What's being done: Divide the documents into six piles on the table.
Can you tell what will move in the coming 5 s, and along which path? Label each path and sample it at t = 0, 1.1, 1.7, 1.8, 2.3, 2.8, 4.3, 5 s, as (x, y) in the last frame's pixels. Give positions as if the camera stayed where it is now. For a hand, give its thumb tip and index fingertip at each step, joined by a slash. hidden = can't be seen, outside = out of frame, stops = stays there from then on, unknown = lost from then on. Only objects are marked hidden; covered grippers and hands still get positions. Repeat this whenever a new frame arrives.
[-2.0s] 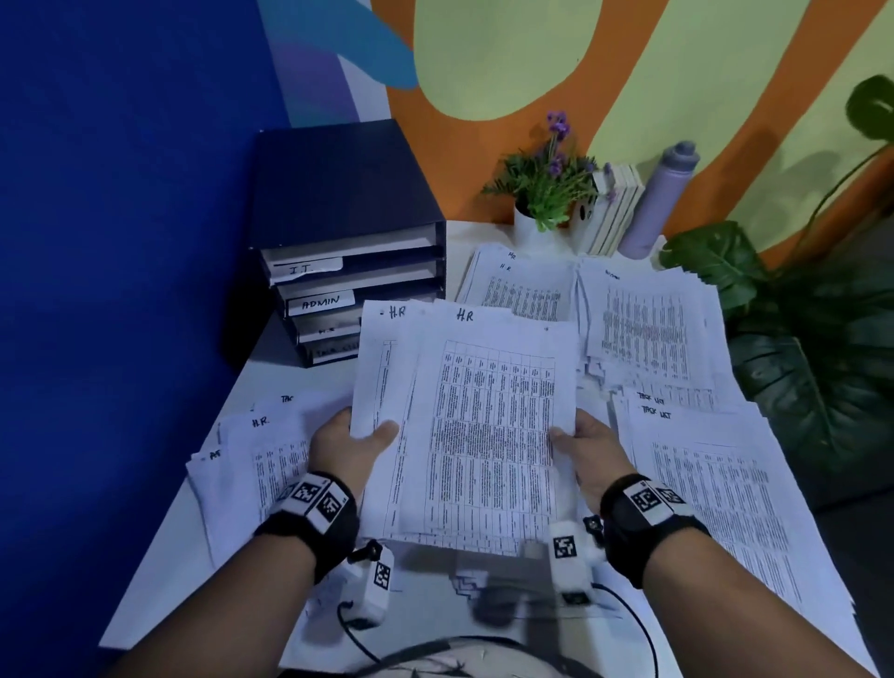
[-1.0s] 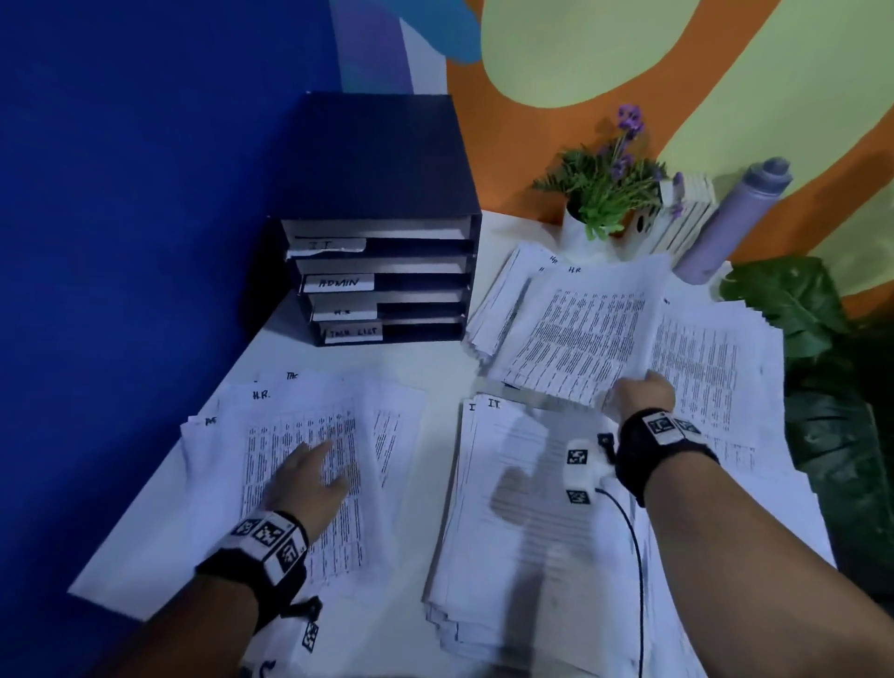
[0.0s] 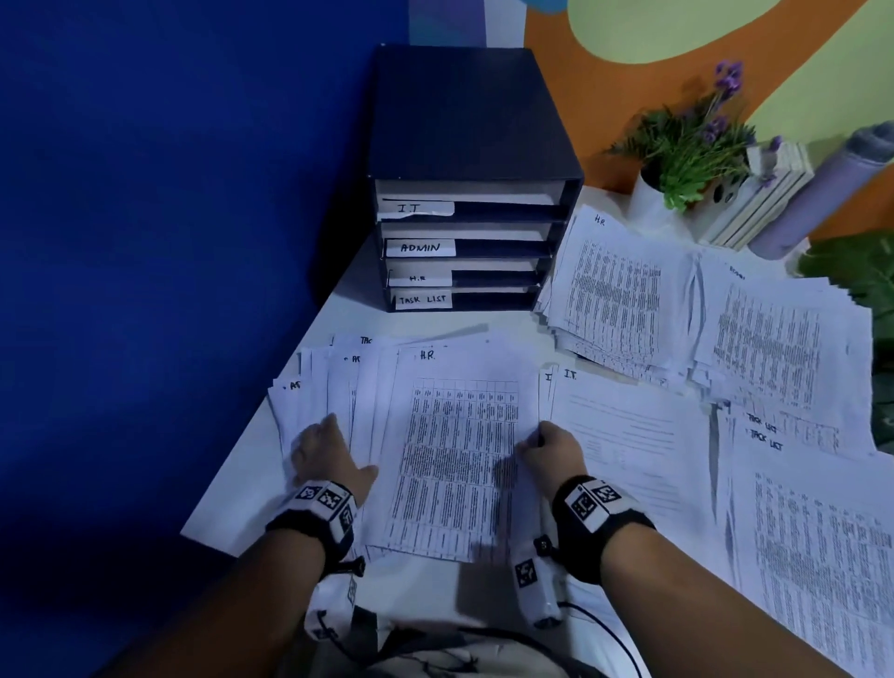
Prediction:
printed sheet marked HR: (454, 454) (491, 443) (581, 425) (593, 417) (592, 398) (650, 360) (630, 296) (630, 296)
printed sheets marked ADMIN: (360, 419) (396, 388) (445, 374) (451, 345) (451, 346) (483, 374) (553, 364) (531, 337)
left hand: (373, 463)/(326, 413) (372, 414)/(371, 397) (476, 369)/(475, 343) (494, 395)/(482, 356) (498, 389)/(483, 386) (466, 368)/(463, 368) (517, 366)/(500, 328) (534, 338)/(528, 314)
right hand: (528, 448)/(536, 451) (568, 430)/(573, 412) (638, 414)/(651, 385) (659, 409)/(674, 384) (668, 443)/(667, 442) (716, 450)/(718, 426) (664, 409)/(682, 392) (647, 406)/(668, 387)

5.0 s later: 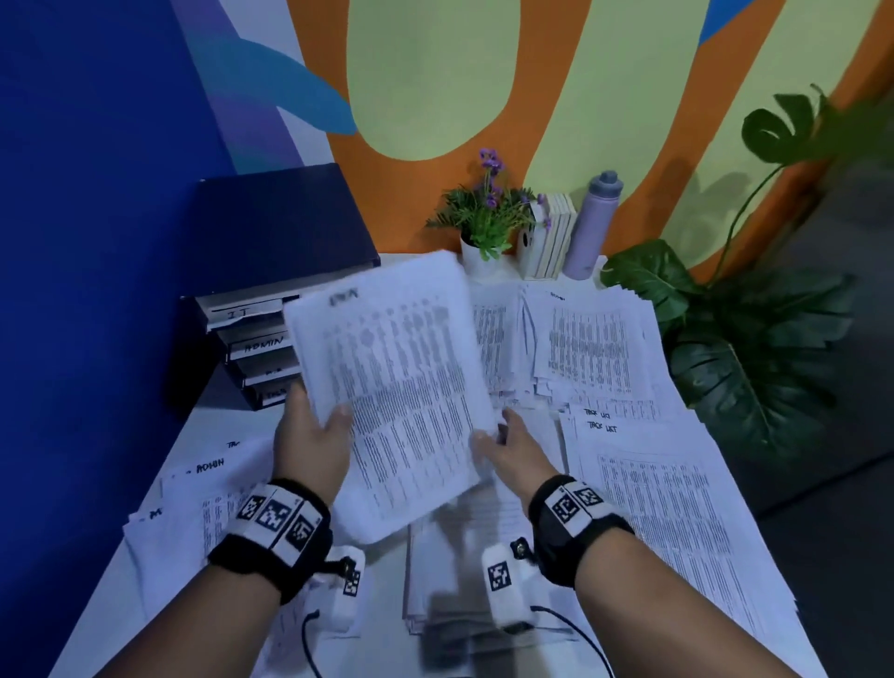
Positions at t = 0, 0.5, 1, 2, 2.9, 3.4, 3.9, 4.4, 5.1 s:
printed sheets marked ADMIN: (395, 396) (517, 351) (587, 338) stops
printed sheets marked ADMIN: (212, 517) (212, 517) (212, 517) (321, 525) (313, 542) (308, 546) (299, 544) (371, 439) (436, 535)
few sheets marked IT: hidden hidden hidden (157, 544) (157, 544) (174, 527) (201, 498) (253, 401) (332, 473)
left hand: (343, 400)/(331, 382) (402, 433)/(376, 398) (348, 505)/(323, 470) (256, 549)/(229, 517) (238, 580)/(244, 561) (203, 573)/(138, 545) (229, 556)/(210, 529) (278, 444)/(225, 378) (358, 523)/(349, 489)
right hand: (472, 429)/(496, 407) (560, 431)/(570, 429) (631, 397)/(631, 394) (383, 507)/(386, 509) (362, 514)/(360, 511) (372, 516)/(373, 515) (361, 515)/(360, 508) (429, 437)/(436, 415) (507, 506)/(519, 500)

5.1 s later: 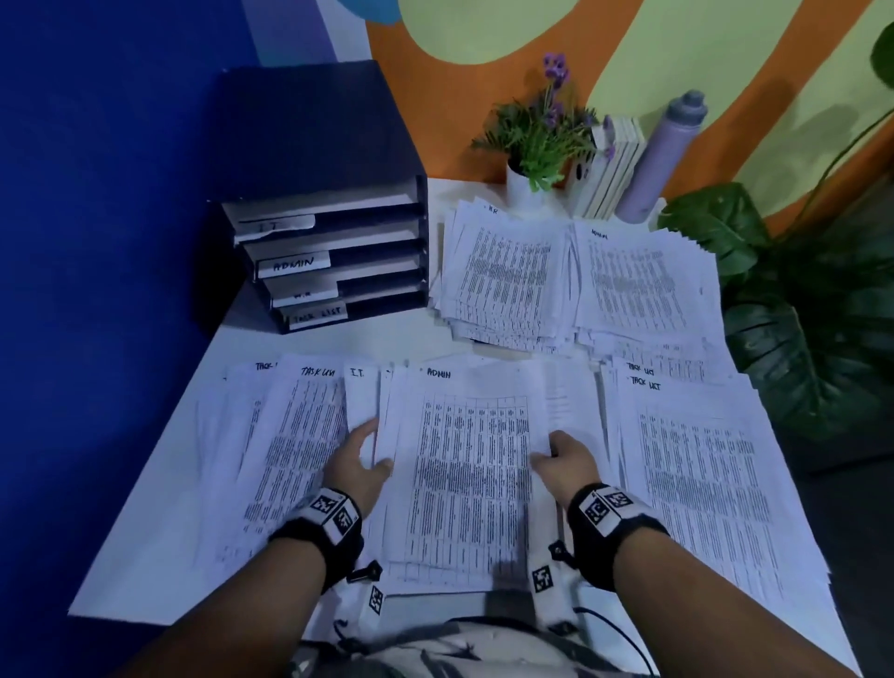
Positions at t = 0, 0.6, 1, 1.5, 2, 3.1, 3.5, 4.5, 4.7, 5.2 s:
printed sheets marked ADMIN: (465, 475) (474, 471) (490, 473) (490, 490) (484, 501) (492, 367) (644, 279) (648, 301) stops
few sheets marked IT: (363, 405) (367, 411) (380, 434) (377, 439) (378, 433) (395, 354) (451, 370) (465, 432) (470, 447) (469, 472)
left hand: (387, 456)/(378, 422) (398, 449)/(392, 451) (389, 445)/(377, 442) (387, 449)/(390, 425) (405, 460)/(395, 467) (408, 380)/(409, 377) (398, 377)/(422, 354) (422, 413)/(387, 366) (391, 423)/(374, 404) (394, 446)/(375, 470)
right hand: (539, 454)/(550, 449) (538, 447)/(540, 445) (556, 458)/(567, 455) (558, 468)/(552, 450) (551, 446)/(556, 449) (557, 412)/(562, 405) (717, 325)/(714, 308) (516, 409)/(519, 389) (534, 421)/(534, 405) (539, 441)/(536, 429)

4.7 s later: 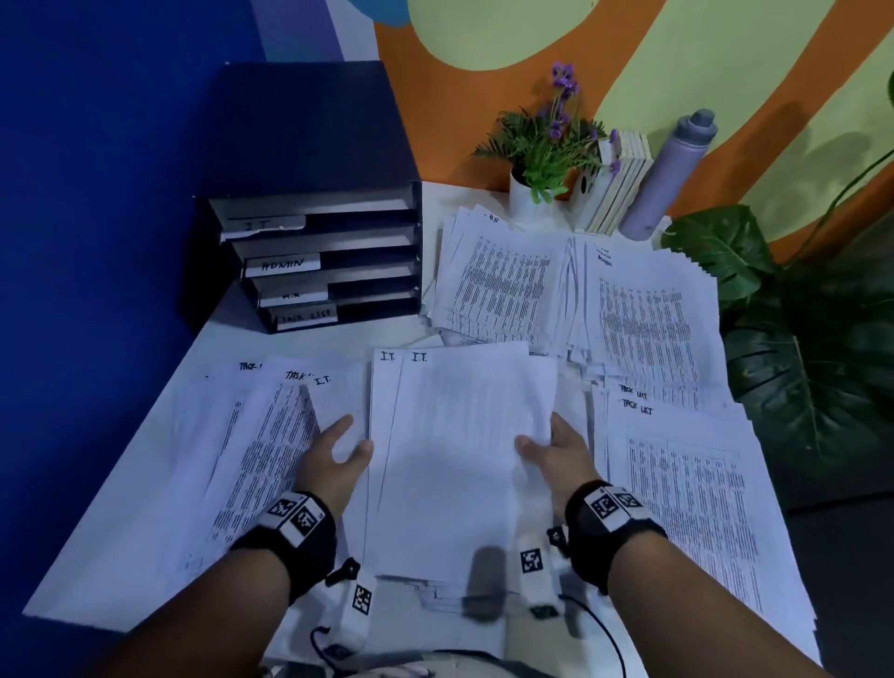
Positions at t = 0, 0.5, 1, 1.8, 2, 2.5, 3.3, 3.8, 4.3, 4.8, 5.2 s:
few sheets marked IT: (450, 464) (444, 490) (438, 499) (443, 490) (438, 482) (373, 353) (498, 438) stops
printed sheets marked TASK LIST: (251, 459) (251, 459) (251, 459) (251, 459) (251, 459) (251, 459) (251, 459) (276, 470) (256, 493) (235, 491) (238, 490)
left hand: (370, 434)/(355, 413) (372, 458)/(351, 481) (353, 454)/(350, 439) (364, 467)/(352, 465) (356, 461)/(347, 425) (315, 374)/(291, 334) (348, 425)/(328, 372) (312, 487)/(274, 439) (243, 494)/(202, 448) (217, 462)/(221, 461) (194, 473)/(180, 445)
right hand: (518, 441)/(519, 424) (523, 462)/(520, 448) (519, 469)/(530, 476) (529, 469)/(525, 453) (520, 462)/(521, 455) (461, 389)/(475, 330) (575, 428)/(584, 366) (438, 436)/(446, 428) (399, 451)/(399, 450) (383, 453)/(384, 444) (399, 452)/(396, 447)

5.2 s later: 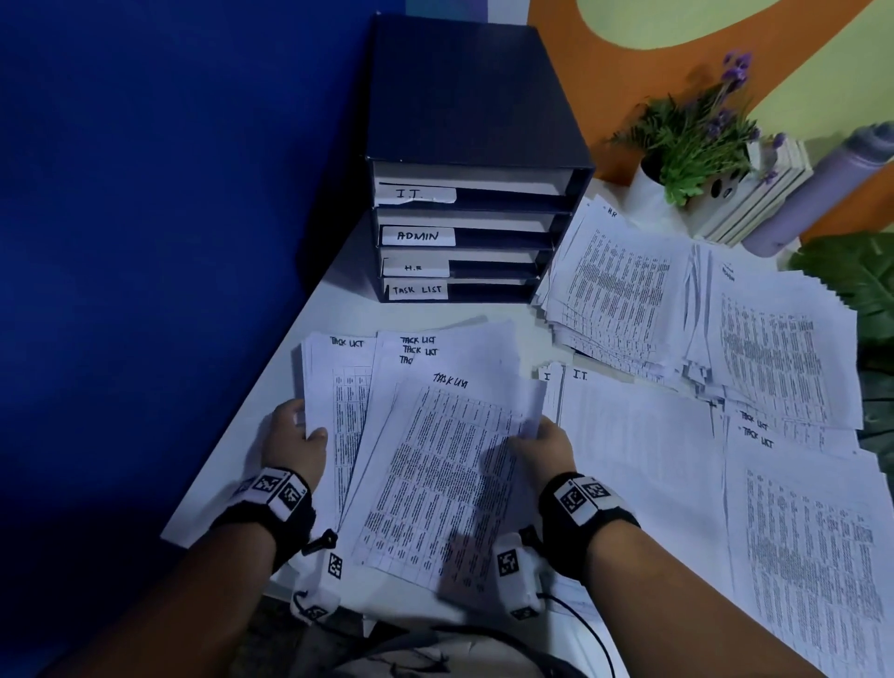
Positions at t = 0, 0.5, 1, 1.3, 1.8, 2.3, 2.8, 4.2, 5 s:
printed sheets marked TASK LIST: (426, 472) (459, 456) (460, 452) (453, 453) (442, 467) (430, 483) (436, 478) (448, 480) (535, 363)
left hand: (317, 432)/(302, 402) (376, 408)/(375, 396) (359, 387)/(365, 394) (358, 397)/(362, 391) (368, 407)/(377, 420) (324, 427)/(328, 425) (333, 417)/(315, 397) (342, 439)/(358, 434) (454, 357)/(455, 331)
right hand: (513, 444)/(508, 439) (532, 425)/(534, 419) (536, 412)/(534, 394) (527, 419)/(539, 410) (509, 427)/(514, 409) (505, 441)/(500, 427) (512, 433)/(516, 404) (531, 434)/(550, 436) (604, 367)/(618, 331)

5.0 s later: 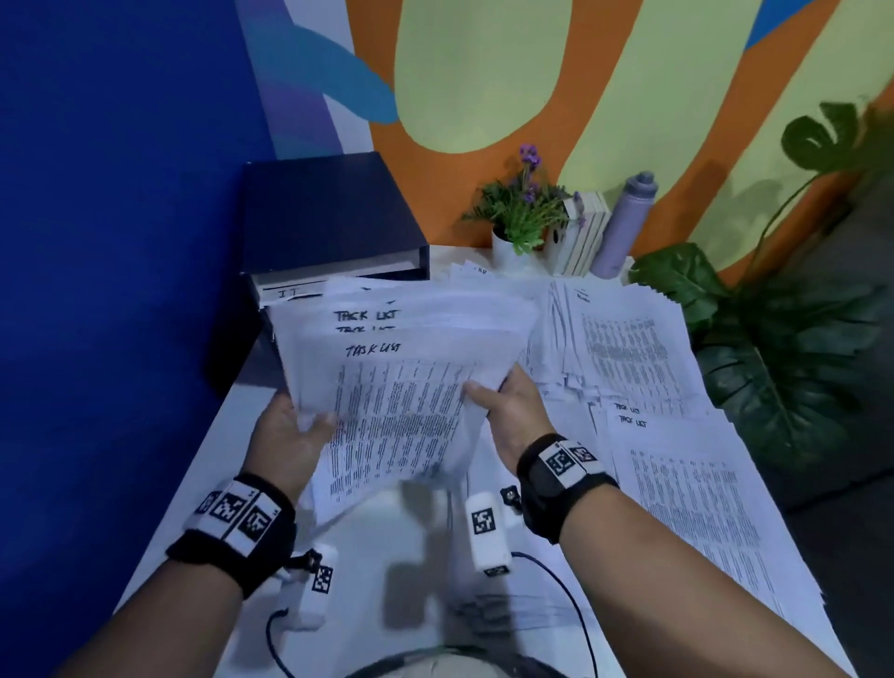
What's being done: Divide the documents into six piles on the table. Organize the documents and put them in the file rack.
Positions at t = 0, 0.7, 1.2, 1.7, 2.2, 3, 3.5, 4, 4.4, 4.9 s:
printed sheets marked TASK LIST: (394, 398) (515, 406) (677, 440) (700, 496) stops
thick paper stack marked IT: (514, 573) (514, 573) (514, 573) (557, 518) (512, 483) (435, 431) (430, 419) (408, 425) (405, 420) (415, 423)
left hand: (336, 413)/(333, 391) (433, 401)/(420, 371) (507, 488)/(470, 459) (487, 486)/(435, 473) (441, 498)/(438, 469) (370, 417)/(337, 391) (362, 407)/(342, 382) (361, 401)/(353, 398) (357, 403)/(352, 400) (345, 377)/(331, 373)
right hand: (463, 391)/(469, 361) (591, 391)/(595, 368) (779, 435)/(763, 427) (612, 481)/(604, 462) (550, 496)/(573, 458) (502, 417)/(506, 376) (506, 401)/(502, 398) (452, 387)/(432, 308) (434, 380)/(403, 328) (489, 390)/(491, 343)

